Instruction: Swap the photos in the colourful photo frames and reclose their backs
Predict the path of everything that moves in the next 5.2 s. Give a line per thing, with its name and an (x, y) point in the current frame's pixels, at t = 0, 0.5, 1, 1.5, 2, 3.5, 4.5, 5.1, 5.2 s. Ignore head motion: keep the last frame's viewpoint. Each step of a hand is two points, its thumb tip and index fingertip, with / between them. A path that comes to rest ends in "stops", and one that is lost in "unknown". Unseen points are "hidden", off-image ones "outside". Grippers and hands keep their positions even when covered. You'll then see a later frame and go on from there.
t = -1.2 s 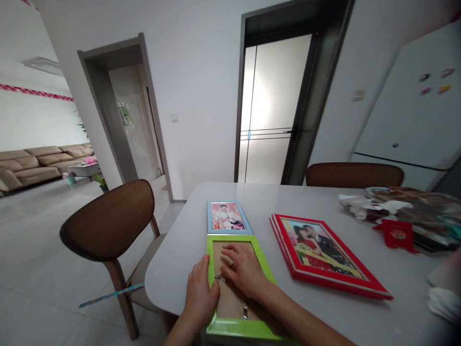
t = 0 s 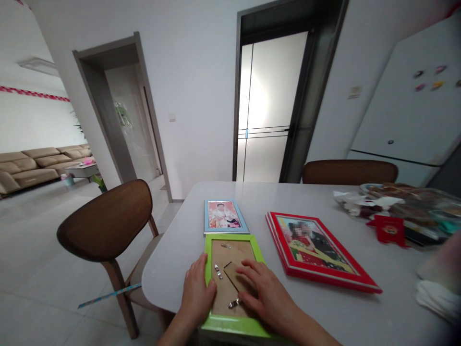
green photo frame: (236, 282) (237, 286) (237, 282) (239, 280) (247, 276) (240, 285) (240, 281) stops
brown backing board with stand: (235, 278) (227, 267) (201, 266) (175, 272) (172, 270) stops
photo of woman in yellow dress: hidden hidden (239, 273) (239, 273) (245, 272) (198, 272) (246, 280) (241, 273) (241, 271)
left hand: (209, 281)/(205, 255) (212, 262)/(212, 260) (189, 259)/(191, 262) (160, 265)/(157, 257) (251, 313)/(236, 265) (198, 303)/(212, 284) (229, 312)/(231, 283) (231, 314)/(235, 291) (232, 312)/(235, 291)
right hand: (241, 297)/(235, 278) (239, 285)/(233, 265) (250, 288)/(243, 283) (265, 278)/(262, 256) (265, 264)/(269, 240) (246, 286)/(239, 271) (255, 261)/(247, 249) (251, 254)/(244, 249) (250, 255)/(247, 251)

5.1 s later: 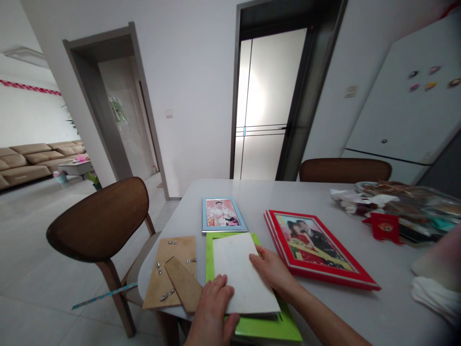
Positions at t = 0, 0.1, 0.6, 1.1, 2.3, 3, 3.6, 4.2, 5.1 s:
green photo frame: (243, 284) (243, 284) (243, 284) (243, 284) (240, 278) (238, 279) (237, 279) (235, 279) (238, 274)
brown backing board with stand: (173, 272) (173, 272) (173, 272) (180, 266) (236, 274) stops
photo of woman in yellow dress: (241, 273) (241, 271) (236, 277) (317, 238) stops
left hand: (231, 315)/(234, 291) (232, 313)/(235, 292) (177, 313)/(182, 278) (170, 300)/(173, 275) (239, 339)/(230, 312) (237, 340)/(231, 316) (238, 339)/(230, 318) (238, 340)/(228, 318) (225, 300)/(229, 304)
right hand: (250, 253)/(243, 248) (250, 255)/(246, 250) (228, 271)/(225, 257) (197, 300)/(191, 272) (260, 265)/(253, 269) (248, 305)/(236, 298) (228, 279)/(218, 276) (225, 254)/(220, 253) (268, 242)/(262, 240)

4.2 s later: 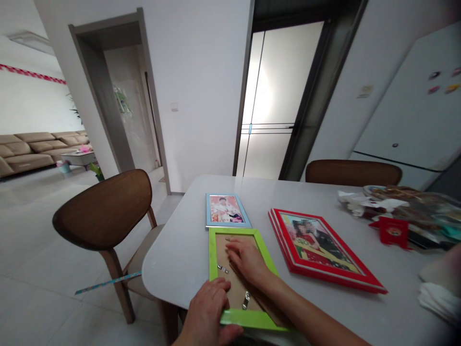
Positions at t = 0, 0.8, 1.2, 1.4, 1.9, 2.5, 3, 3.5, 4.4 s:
green photo frame: (241, 275) (244, 269) (287, 245) (312, 232) (317, 237) (319, 243) stops
light blue photo frame: (227, 210) (227, 210) (227, 210) (227, 210) (227, 210) (231, 234) (234, 278) (223, 253) (233, 269)
left hand: (241, 334)/(232, 312) (229, 295)/(233, 299) unknown
right hand: (230, 250)/(224, 248) (275, 240)/(268, 238) unknown

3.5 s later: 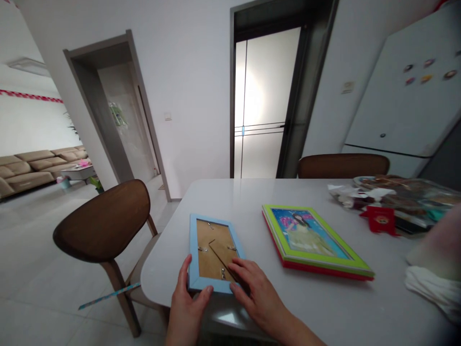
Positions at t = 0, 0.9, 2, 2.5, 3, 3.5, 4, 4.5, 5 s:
light blue photo frame: (216, 253) (227, 268) (227, 268) (229, 269) (230, 269) (237, 273) (235, 269) (240, 266) (239, 273)
brown backing board with stand: (216, 251) (216, 251) (216, 251) (216, 251) (217, 260) (208, 257) (172, 265) (163, 266) (163, 266)
photo of man in white suit: (220, 211) (220, 211) (220, 211) (220, 211) (220, 211) (220, 211) (220, 211) (238, 261) (199, 261)
left hand: (207, 282)/(191, 255) (227, 314)/(222, 289) (229, 314)/(218, 302) (230, 314)/(218, 300) (230, 315)/(220, 300) (206, 265)/(200, 252) (160, 265)/(156, 256) (247, 305)/(239, 265) (185, 274)/(181, 258)
right hand: (233, 285)/(227, 265) (230, 291)/(225, 296) (211, 264)/(209, 266) (221, 240)/(221, 239) (228, 267)/(225, 250) (229, 267)/(225, 253) (258, 266)/(255, 247) (259, 255)/(259, 233) (263, 261)/(262, 243)

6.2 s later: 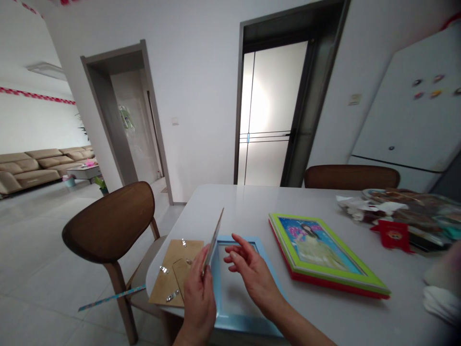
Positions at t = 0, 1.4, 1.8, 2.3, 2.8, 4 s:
brown backing board with stand: (179, 273) (183, 272) (190, 269) (243, 277) (247, 280) (247, 280)
photo of man in white suit: (213, 242) (246, 277) (246, 277) hidden hidden hidden
left hand: (210, 270)/(211, 250) (168, 311)/(173, 281) (176, 303)/(176, 282) (234, 313)/(235, 291) (241, 335)/(241, 312) (240, 339)/(239, 315)
right hand: (232, 254)/(233, 237) (208, 300)/(205, 279) (207, 304)/(199, 276) (273, 310)/(260, 288) (257, 313)/(245, 305) (267, 274)/(258, 271)

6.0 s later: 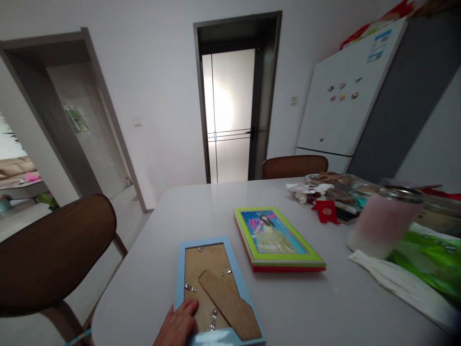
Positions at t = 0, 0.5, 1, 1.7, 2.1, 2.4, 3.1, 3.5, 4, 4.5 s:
green photo frame: (272, 235) (272, 235) (272, 235) (272, 235) (272, 235) (272, 235) (272, 235) (272, 235) (268, 259) (194, 236)
light blue photo frame: hidden hidden (214, 294) (210, 295) (210, 293) (209, 294) (235, 239) (272, 224) (261, 228) (193, 214)
red photo frames: (282, 268) (282, 268) (282, 268) (282, 268) (282, 268) (282, 268) (282, 268) (282, 268) (270, 266) (197, 241)

